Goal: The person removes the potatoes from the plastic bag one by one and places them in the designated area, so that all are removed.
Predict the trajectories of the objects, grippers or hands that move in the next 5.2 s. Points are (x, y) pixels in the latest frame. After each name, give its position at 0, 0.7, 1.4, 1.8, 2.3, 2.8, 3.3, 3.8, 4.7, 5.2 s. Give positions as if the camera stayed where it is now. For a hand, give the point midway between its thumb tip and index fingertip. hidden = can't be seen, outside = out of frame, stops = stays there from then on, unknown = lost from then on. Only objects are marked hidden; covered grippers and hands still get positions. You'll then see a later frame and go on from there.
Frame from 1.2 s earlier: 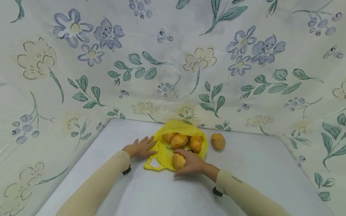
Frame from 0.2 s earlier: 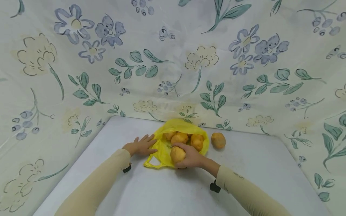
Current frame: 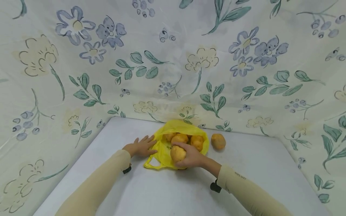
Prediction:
yellow potato: (178, 154) (187, 141) (195, 134) (197, 135) (204, 131) (210, 131) (218, 131) (224, 131) (234, 133) (235, 137)
right hand: (165, 152) (173, 140) (181, 132) (182, 134) (189, 130) (195, 129) (203, 129) (209, 129) (221, 130) (223, 133)

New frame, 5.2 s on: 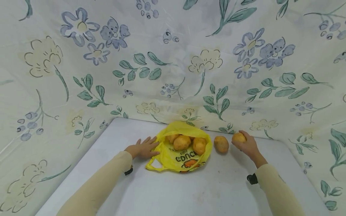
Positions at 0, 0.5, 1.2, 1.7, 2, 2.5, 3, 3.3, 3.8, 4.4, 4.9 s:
yellow potato: (239, 139) (238, 144) (237, 145) (237, 144) (237, 144) stops
right hand: (226, 135) (226, 139) (225, 142) (225, 141) (225, 142) (226, 143) (231, 140) (241, 134) (239, 135) (231, 135) (224, 134)

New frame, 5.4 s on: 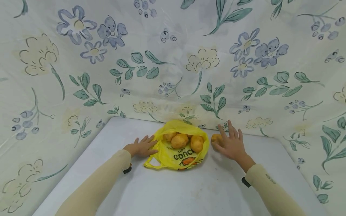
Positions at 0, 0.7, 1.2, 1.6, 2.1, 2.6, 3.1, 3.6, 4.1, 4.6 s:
right hand: (207, 134) (196, 134) (188, 139) (184, 141) (178, 143) (174, 148) (174, 150) (177, 148) (180, 147) (183, 144)

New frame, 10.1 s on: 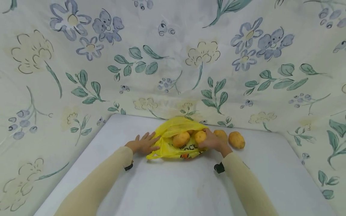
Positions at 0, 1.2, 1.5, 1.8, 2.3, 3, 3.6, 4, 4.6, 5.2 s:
yellow potato: (201, 137) (198, 136) (193, 138) (194, 136) (198, 132) (223, 119) (234, 124) (241, 127) (247, 132) (251, 134)
right hand: (191, 138) (185, 138) (180, 140) (180, 137) (184, 133) (207, 120) (218, 123) (226, 125) (231, 129) (236, 130)

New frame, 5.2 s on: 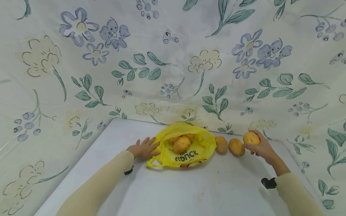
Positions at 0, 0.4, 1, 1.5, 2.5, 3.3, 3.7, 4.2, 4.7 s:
yellow potato: (251, 140) (253, 141) (253, 142) (255, 144) (254, 147) (253, 149) stops
right hand: (236, 136) (237, 137) (238, 139) (243, 141) (241, 145) (240, 147) stops

